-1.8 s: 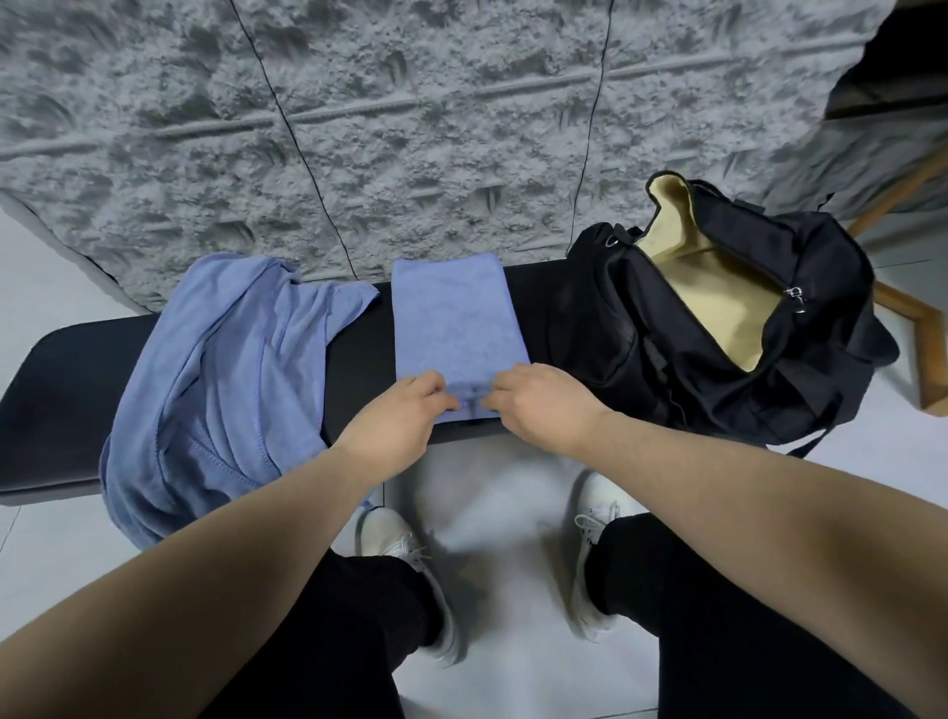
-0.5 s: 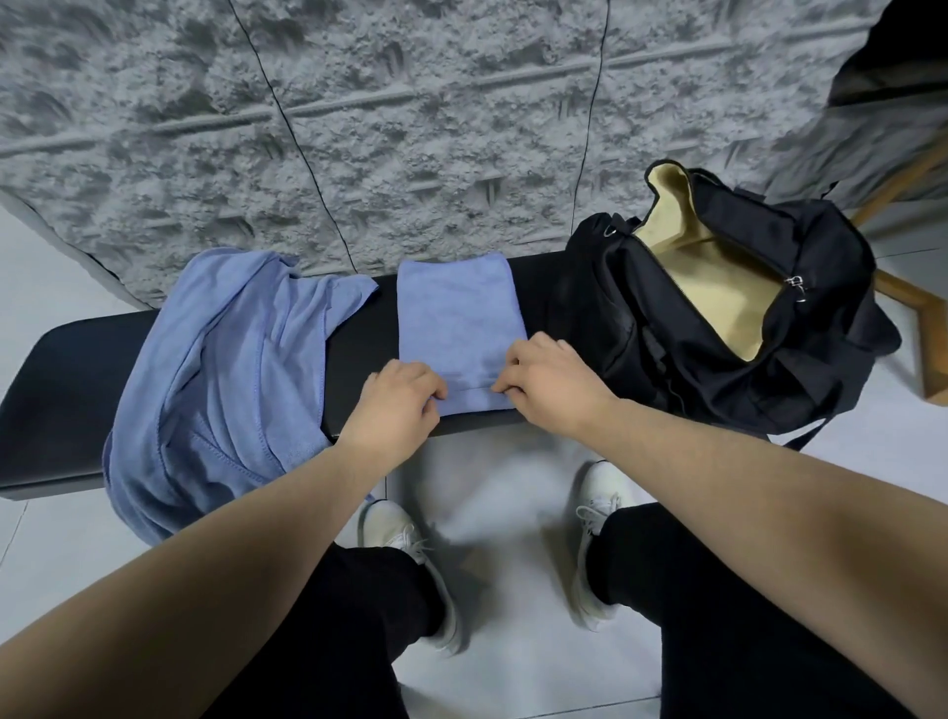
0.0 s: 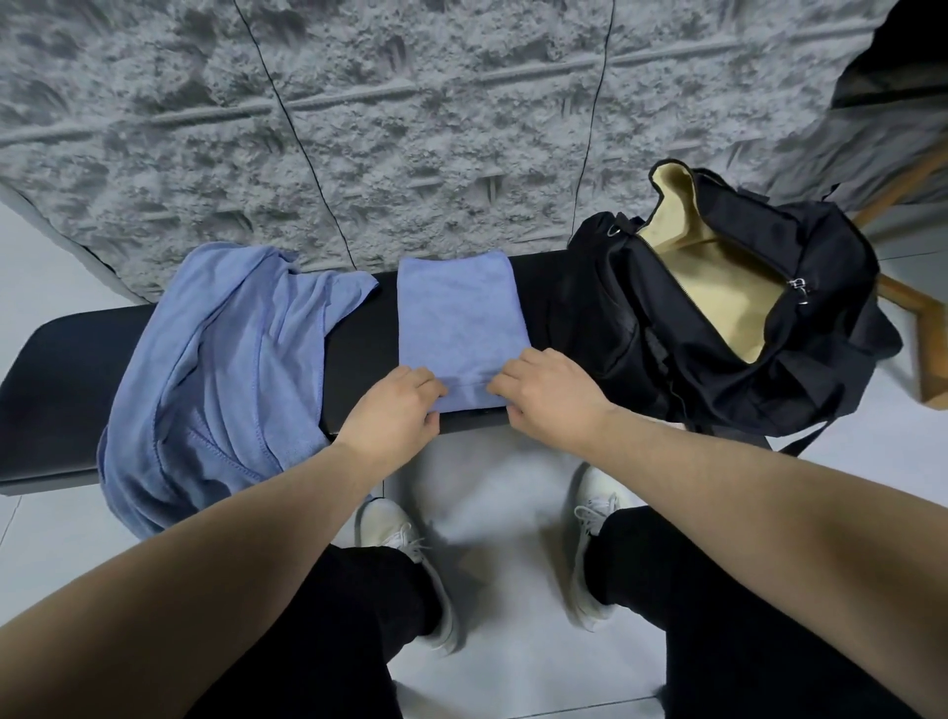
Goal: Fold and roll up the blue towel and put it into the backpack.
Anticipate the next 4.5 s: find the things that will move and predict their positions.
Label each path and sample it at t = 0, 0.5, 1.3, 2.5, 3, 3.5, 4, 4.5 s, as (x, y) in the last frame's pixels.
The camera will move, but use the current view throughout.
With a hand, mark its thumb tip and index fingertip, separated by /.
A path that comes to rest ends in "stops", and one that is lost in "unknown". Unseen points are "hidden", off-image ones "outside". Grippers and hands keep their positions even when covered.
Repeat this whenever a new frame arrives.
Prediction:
blue towel: (461, 334) (463, 341) (462, 343) (470, 355) (472, 353) (471, 349) (476, 365) (474, 363)
left hand: (418, 421)/(431, 406) (431, 410)/(431, 415) (417, 400)/(432, 399) (434, 399)/(447, 381) (423, 397)/(436, 397) (423, 408)/(441, 386) (442, 411)/(433, 417) (440, 393)/(452, 374)
right hand: (532, 414)/(516, 407) (517, 401)/(494, 388) (524, 393)/(496, 385) (515, 382)/(501, 376) (527, 406)/(510, 400) (530, 404)/(506, 387) (518, 402)/(509, 384) (523, 386)/(512, 385)

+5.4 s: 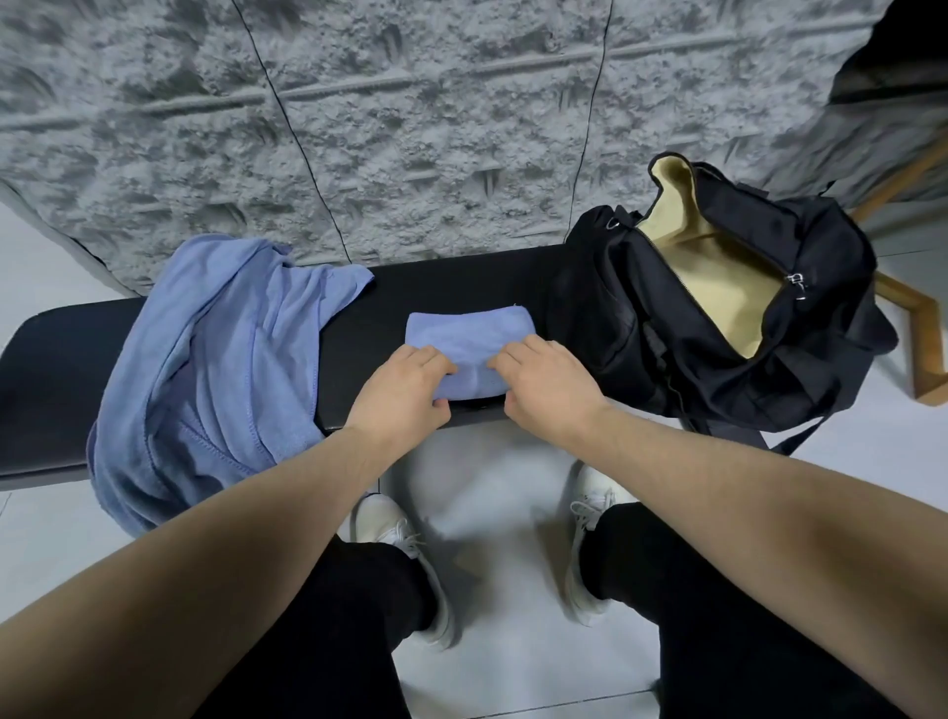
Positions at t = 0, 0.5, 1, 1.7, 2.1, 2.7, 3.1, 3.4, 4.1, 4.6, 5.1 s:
blue towel: (470, 356) (470, 368) (468, 366) (469, 363) (475, 384) (474, 375) (474, 370) (472, 370) (468, 377) (503, 374) (666, 321)
left hand: (433, 392)/(447, 364) (437, 393)/(443, 392) (428, 380)/(440, 366) (431, 389)/(444, 357) (442, 398)/(444, 389) (434, 377)/(458, 347) (447, 405)/(452, 363) (435, 394)/(457, 355) (437, 395)/(450, 353) (457, 358)/(482, 326) (591, 303)/(634, 239)
right hand: (526, 393)/(507, 377) (507, 383)/(499, 369) (515, 364)/(505, 362) (519, 379)/(497, 351) (510, 394)/(508, 366) (519, 370)/(493, 350) (504, 391)/(491, 350) (508, 377)/(487, 341) (495, 392)/(488, 354) (480, 371)/(487, 324) (657, 238)/(634, 265)

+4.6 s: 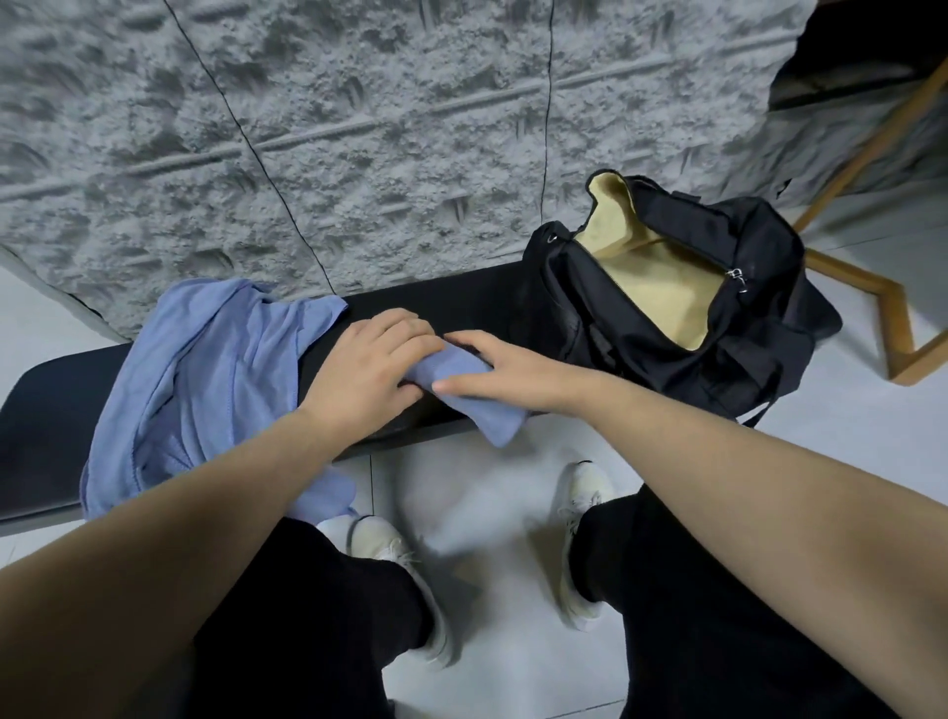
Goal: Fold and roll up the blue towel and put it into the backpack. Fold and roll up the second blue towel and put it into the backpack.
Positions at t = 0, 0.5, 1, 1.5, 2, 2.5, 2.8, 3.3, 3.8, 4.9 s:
blue towel: (459, 383) (591, 320) (719, 285) (611, 298) (564, 303) (559, 284) (554, 290) (560, 288) hidden hidden
black backpack with yellow lining: (674, 301) (674, 301) (674, 301) (663, 303) (661, 299) (659, 302) (655, 306) (657, 308) (645, 302) (645, 302)
left hand: (418, 371)/(438, 341) (530, 310)/(559, 250) (619, 233)/(610, 228) (568, 272)/(556, 214) (547, 272)/(590, 254) (546, 265)/(533, 237) (544, 273)/(529, 247) (555, 270)/(545, 260) (447, 329)/(450, 306) (203, 409)/(201, 382)
right hand: (434, 380)/(444, 338) (572, 248)/(557, 273) (685, 248)/(678, 283) (569, 282)/(570, 304) (559, 267)/(572, 261) (552, 302)/(556, 308) (545, 307)/(548, 309) (589, 278)/(578, 291) (469, 267)/(462, 287) (317, 385)/(315, 397)

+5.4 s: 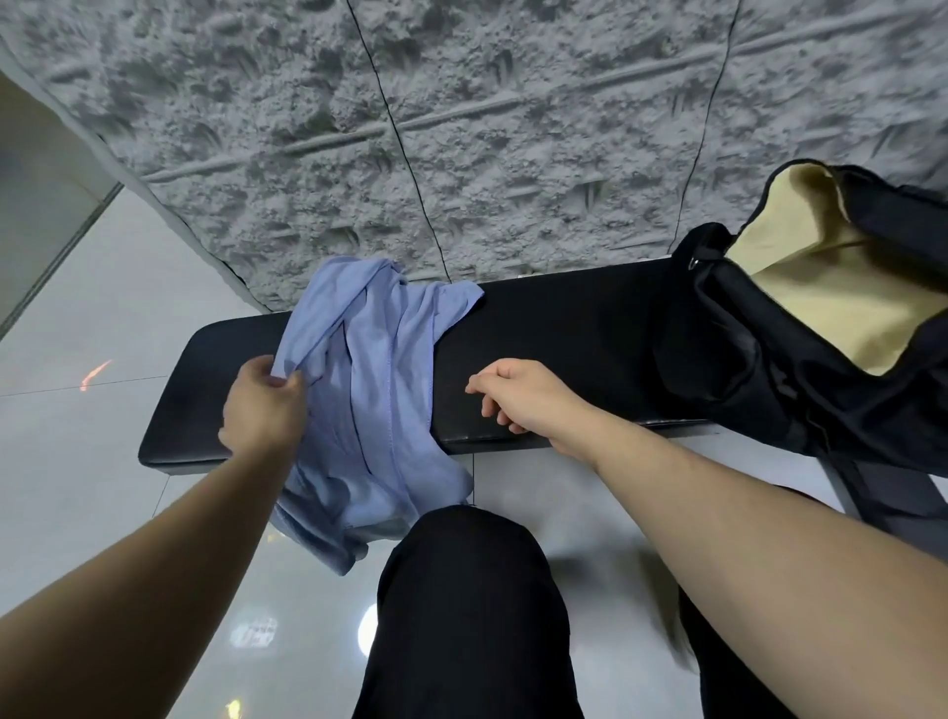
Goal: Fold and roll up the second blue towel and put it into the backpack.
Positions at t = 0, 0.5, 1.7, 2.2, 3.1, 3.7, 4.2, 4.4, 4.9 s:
blue towel: (333, 393) (367, 415) (534, 369) (529, 377) (537, 370) (553, 370) (557, 362) (551, 364) (557, 345)
left hand: (297, 370)/(285, 362) (389, 312)/(393, 320) (494, 368)/(472, 349) (449, 349)/(451, 319) (478, 380)/(478, 383) (475, 331)/(475, 308) (560, 400)/(549, 385) (564, 443)/(552, 420) (561, 396)/(551, 388)
right hand: (473, 382)/(469, 394) (469, 351)/(461, 373) (601, 306)/(594, 322) (618, 307)/(602, 284) (613, 399)/(610, 396) (624, 303)/(627, 288) (603, 375)/(608, 359) (628, 455)/(603, 403) (600, 378)/(603, 387)

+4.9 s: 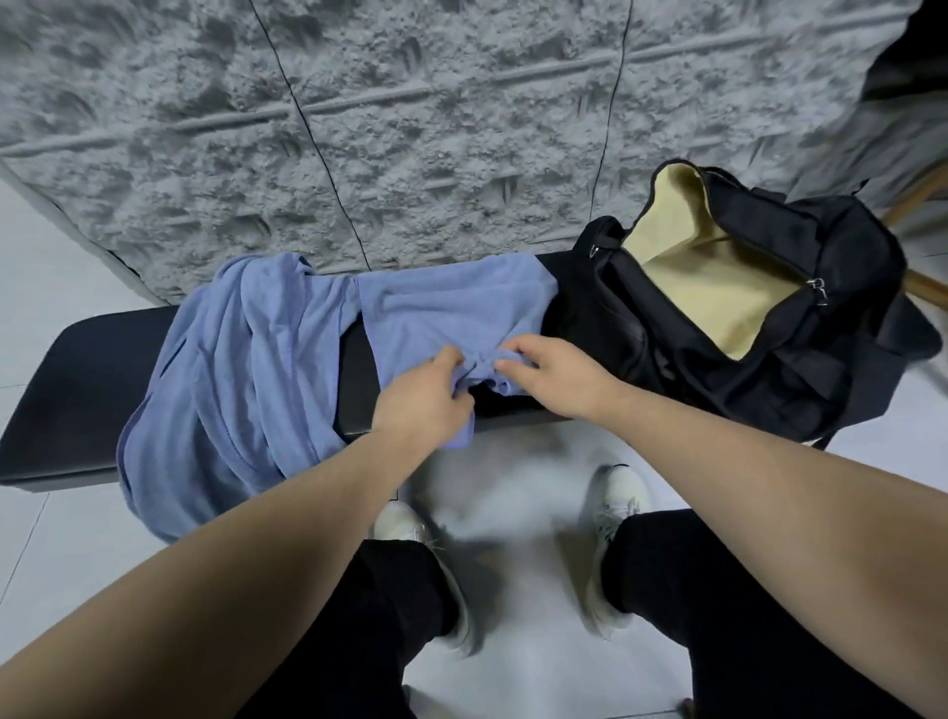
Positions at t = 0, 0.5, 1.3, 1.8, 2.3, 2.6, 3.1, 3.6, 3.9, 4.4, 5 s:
blue towel: (456, 334) (464, 326) (460, 331) (471, 337) (465, 354) (460, 348) (461, 337) (461, 344) (467, 340) (473, 349) (479, 344)
left hand: (462, 384)/(452, 377) (486, 382)/(475, 365) (430, 387)/(431, 367) (396, 384)/(389, 376) (408, 405)/(404, 381) (414, 427)/(411, 381) (377, 389)/(403, 378) (460, 425)/(436, 398) (385, 396)/(402, 392) (469, 442)/(447, 422) (414, 418)/(426, 413)
right hand: (498, 365)/(502, 373) (511, 360)/(513, 346) (557, 355)/(542, 352) (587, 367)/(564, 353) (592, 383)/(571, 397) (561, 382)/(539, 382) (578, 391)/(570, 388) (577, 395)/(564, 391) (575, 386)/(547, 383) (585, 394)/(571, 408) (577, 397)/(575, 402)

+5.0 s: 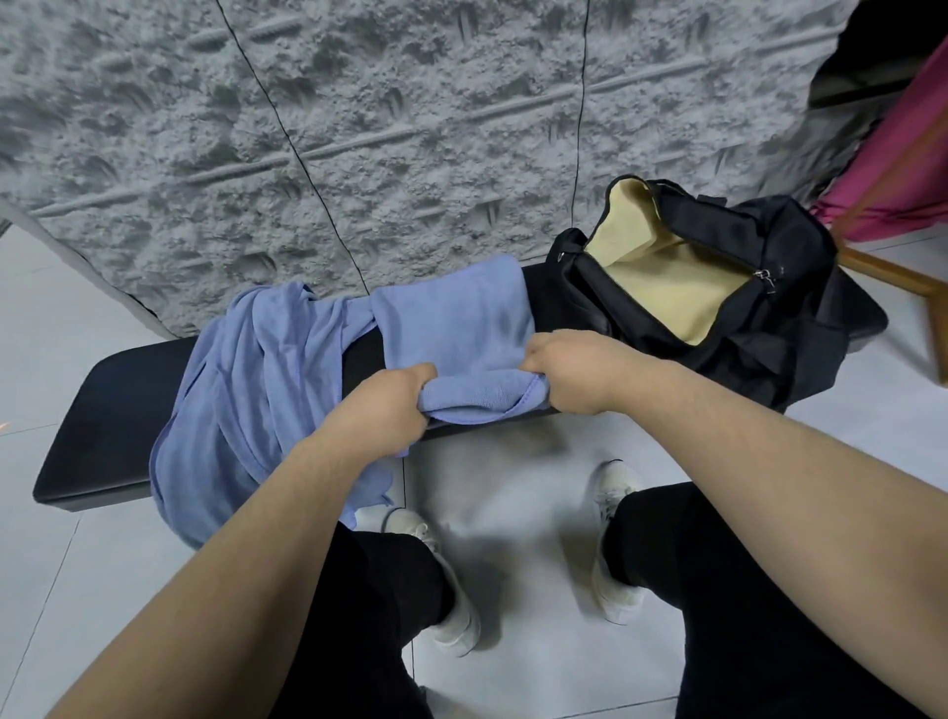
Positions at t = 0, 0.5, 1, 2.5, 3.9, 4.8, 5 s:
blue towel: (461, 344) (461, 356) (466, 364) (454, 370) (460, 368) (464, 383) (461, 382)
left hand: (408, 413)/(417, 406) (464, 405)/(431, 408) (398, 360)/(403, 357) (352, 328)/(354, 326) (373, 300)/(376, 310) (439, 318)/(437, 310) (435, 329)/(434, 323)
right hand: (551, 386)/(549, 390) (497, 412)/(517, 378) (497, 344)/(528, 355) (506, 273)/(499, 264) (489, 285)/(487, 286) (442, 341)/(436, 336) (442, 338)/(441, 331)

